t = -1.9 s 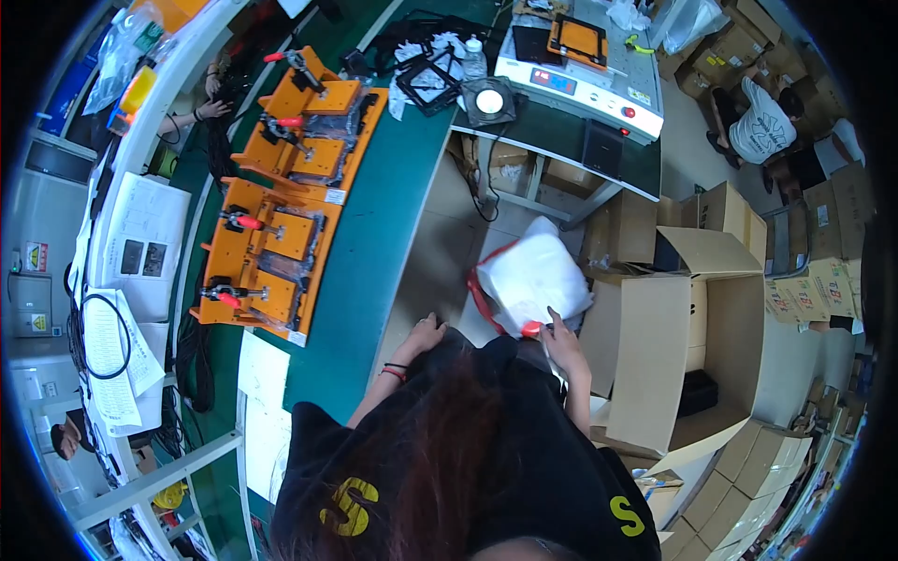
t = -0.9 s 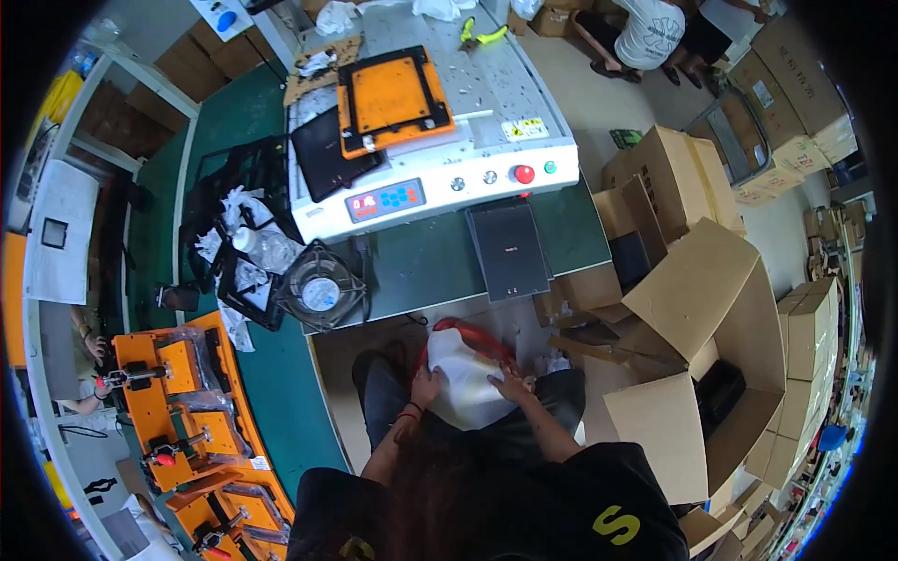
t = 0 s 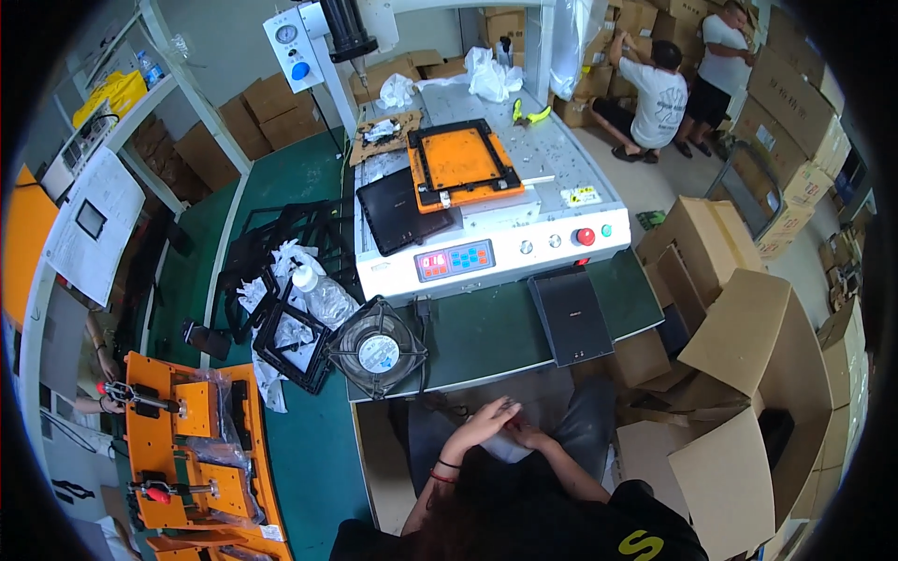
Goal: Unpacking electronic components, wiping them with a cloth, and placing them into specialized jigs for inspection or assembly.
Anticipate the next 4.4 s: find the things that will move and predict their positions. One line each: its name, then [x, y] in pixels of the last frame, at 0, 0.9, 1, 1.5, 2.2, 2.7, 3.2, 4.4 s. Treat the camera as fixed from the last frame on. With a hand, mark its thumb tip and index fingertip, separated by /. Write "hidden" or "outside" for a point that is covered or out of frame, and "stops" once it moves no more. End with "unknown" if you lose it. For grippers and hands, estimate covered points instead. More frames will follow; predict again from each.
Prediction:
red stool with white cushion: [505, 443] [499, 424] stops
crumpled white wiping cloth: [397, 91] [397, 91] [397, 91] [397, 91] [394, 92] [384, 110] [393, 103] [363, 118]
left hand: [513, 410]/[511, 404] [465, 436]/[454, 425] [463, 434]/[450, 426] [512, 444]/[517, 427] [525, 429]/[517, 394] [529, 417]/[522, 383] [520, 421]/[517, 394] [487, 156]/[408, 137]
right hand: [504, 426]/[510, 421] [497, 446]/[483, 437] [502, 438]/[473, 430] [435, 95]/[428, 79] [394, 87]/[399, 79] [387, 101]/[388, 103] [394, 96]/[392, 100] [367, 101]/[364, 109]

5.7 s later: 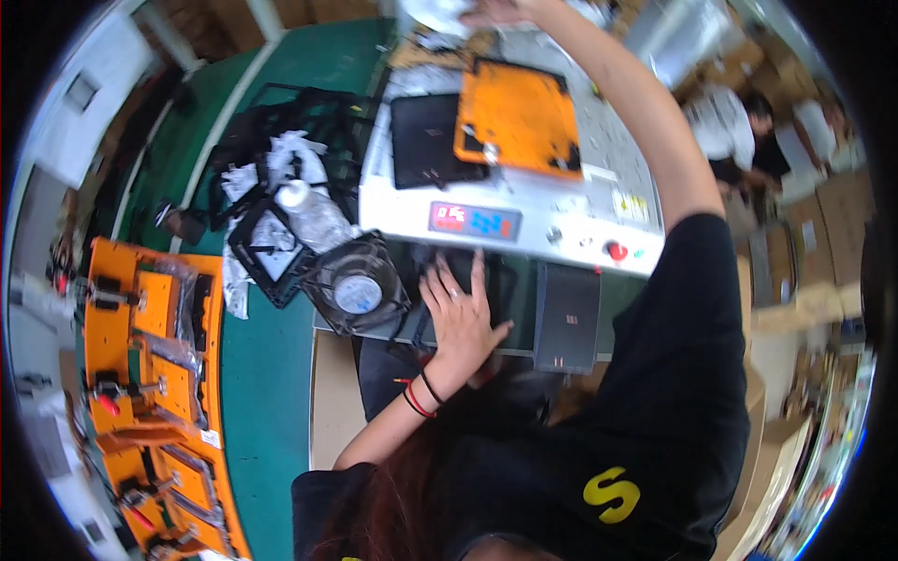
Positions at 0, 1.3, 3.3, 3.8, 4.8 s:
crumpled white wiping cloth: [438, 13] [418, 9] [410, 0] [436, 7] [413, 22]
black plastic tablet frame: hidden hidden [794, 432] [539, 100] [540, 94]
left hand: [508, 324]/[476, 253] outside/[399, 0] outside outside [407, 14]/[401, 12]
right hand: outside [425, 3]/[416, 6] [792, 456]/[802, 437] [535, 160]/[523, 146] [589, 209]/[584, 185]

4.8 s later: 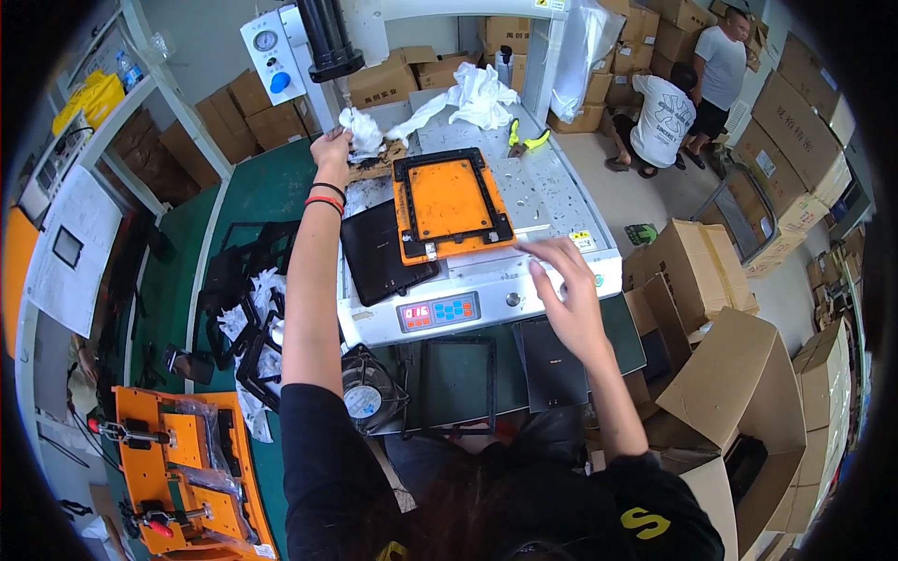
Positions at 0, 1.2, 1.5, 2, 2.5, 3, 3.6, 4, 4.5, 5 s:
black plastic tablet frame: [450, 386] [450, 386] [463, 376] [467, 398] [429, 442] [450, 419] [445, 417] [460, 423] [444, 416] [296, 501]
black tablet back panel: [553, 363] [553, 363] [553, 363] [553, 363] [561, 357] [537, 396] [481, 417] [465, 422] [444, 419] [295, 504]
left hand: [353, 128]/[347, 127] [463, 462]/[459, 453] [410, 446]/[428, 449] [408, 427]/[466, 422] [421, 454]/[438, 396] [413, 449]/[458, 370] [414, 436]/[463, 370] [406, 446]/[474, 374] [414, 441]/[394, 408] [284, 528]/[273, 507]
right hand: [540, 266]/[530, 248] [495, 389]/[495, 372] [470, 434]/[464, 411] [477, 451]/[462, 433] [557, 417]/[563, 382] [576, 428]/[568, 416] [521, 457]/[511, 449] [513, 467]/[498, 443] [487, 433]/[476, 408] [364, 529]/[329, 516]

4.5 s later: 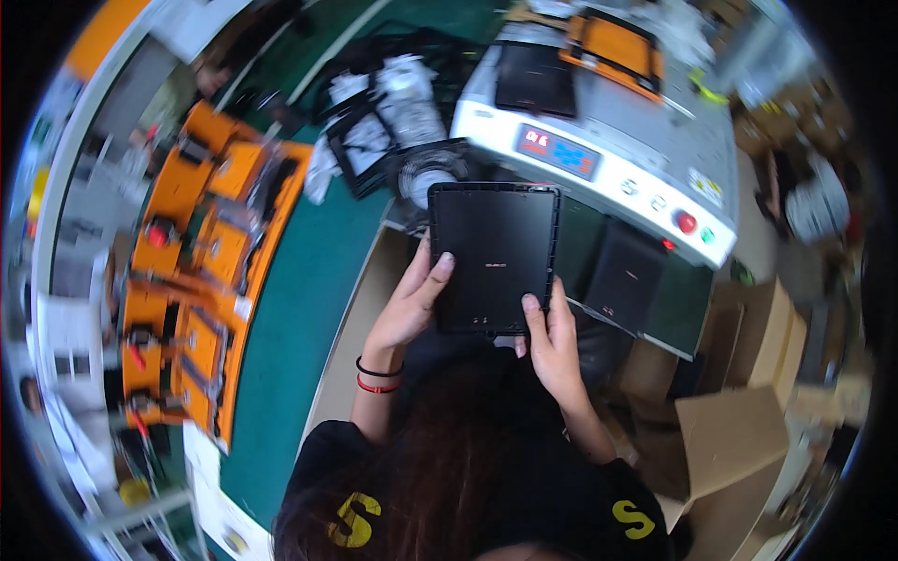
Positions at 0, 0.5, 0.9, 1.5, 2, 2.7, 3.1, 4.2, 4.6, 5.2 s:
black plastic tablet frame: [492, 258] [279, 278] [305, 225] [319, 228] [325, 237] [340, 232] [313, 203] [245, 197] [233, 204] [233, 204]
black tablet back panel: [492, 259] [279, 278] [309, 226] [323, 229] [327, 237] [342, 232] [317, 203] [246, 197] [233, 204] [233, 204]
clear plastic bag: [265, 180] [265, 180] [265, 180] [257, 189] [259, 197] [271, 197] [318, 308] [309, 324] [296, 321] [291, 287]
assembled black tablet shell: hidden [265, 194] [265, 194] [264, 191] [265, 195] [286, 216] [319, 304] [308, 323] [290, 324] [290, 324]
left hand: [452, 257]/[451, 220] [268, 299]/[271, 276] [282, 245]/[277, 227] [284, 213]/[276, 189] [277, 203]/[273, 191] [309, 243]/[302, 227] [348, 364]/[337, 353] [283, 346]/[286, 356] [268, 340]/[264, 336] [266, 310]/[249, 293]
right hand: [526, 296]/[528, 268] [344, 334]/[319, 299] [359, 276]/[348, 246] [377, 280]/[366, 253] [381, 286]/[373, 259] [404, 290]/[397, 261] [388, 243]/[382, 218] [284, 193]/[287, 181] [313, 273]/[336, 257] [300, 224]/[302, 199]

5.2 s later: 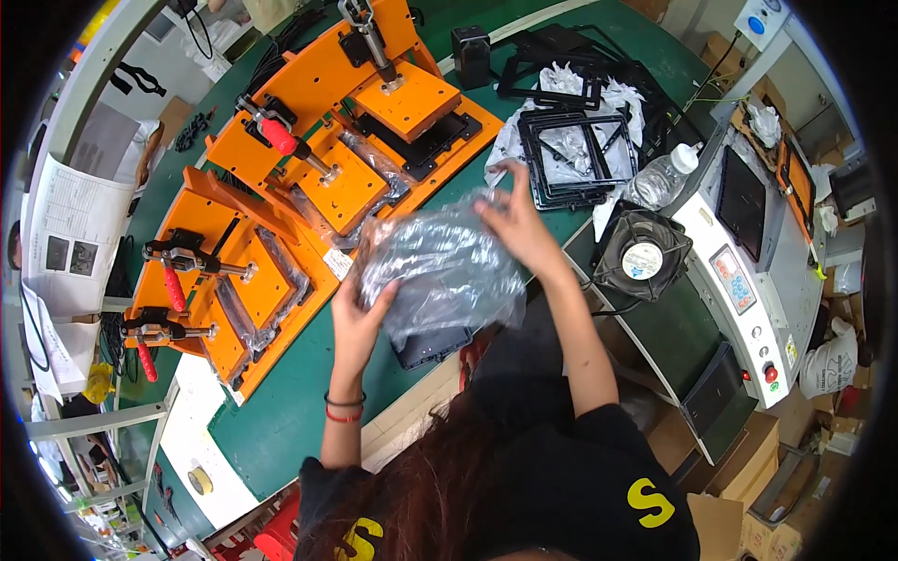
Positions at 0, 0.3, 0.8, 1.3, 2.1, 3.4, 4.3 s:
clear plastic bag: [442, 269] [468, 170] [429, 149] [437, 150] [445, 145] [425, 158] [425, 158]
assembled black tablet shell: [429, 334] [429, 334] [429, 334] [429, 334] [429, 334] [429, 334] [434, 291]
left hand: [396, 283]/[373, 247] [437, 202]/[394, 159] [421, 150]/[355, 122] [424, 148]/[364, 127] [435, 154]/[371, 112] [359, 323]/[356, 302] [354, 341]/[349, 313]
right hand: [479, 200]/[491, 172] [482, 124]/[488, 111] [465, 106]/[483, 87] [480, 107]/[476, 86] [489, 96]/[475, 85] [403, 186]/[432, 132] [432, 347]/[471, 257]

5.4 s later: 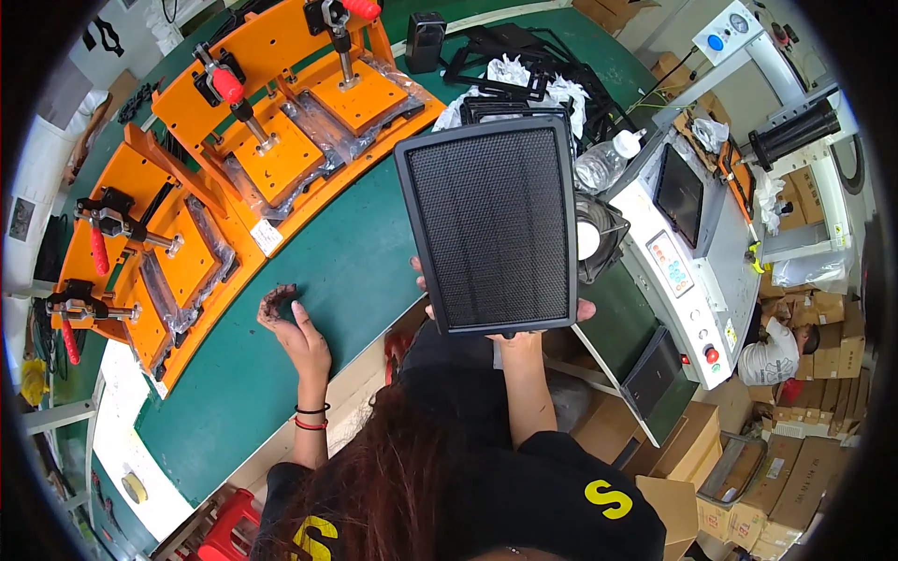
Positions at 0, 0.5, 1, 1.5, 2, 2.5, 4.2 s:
assembled black tablet shell: [490, 227] [480, 232] [455, 287] [466, 282] [436, 272] [370, 251] hidden
left hand: [293, 303]/[276, 291] [301, 304]/[290, 291] [369, 126]/[352, 97] [422, 130]/[400, 91] [388, 146]/[358, 120] [328, 149]/[320, 124] [699, 482]/[713, 468]
right hand: [557, 244]/[434, 235] [580, 290]/[440, 234] [526, 394]/[493, 237] [478, 376]/[510, 231] [445, 364]/[490, 232] [374, 318]/[383, 216] outside

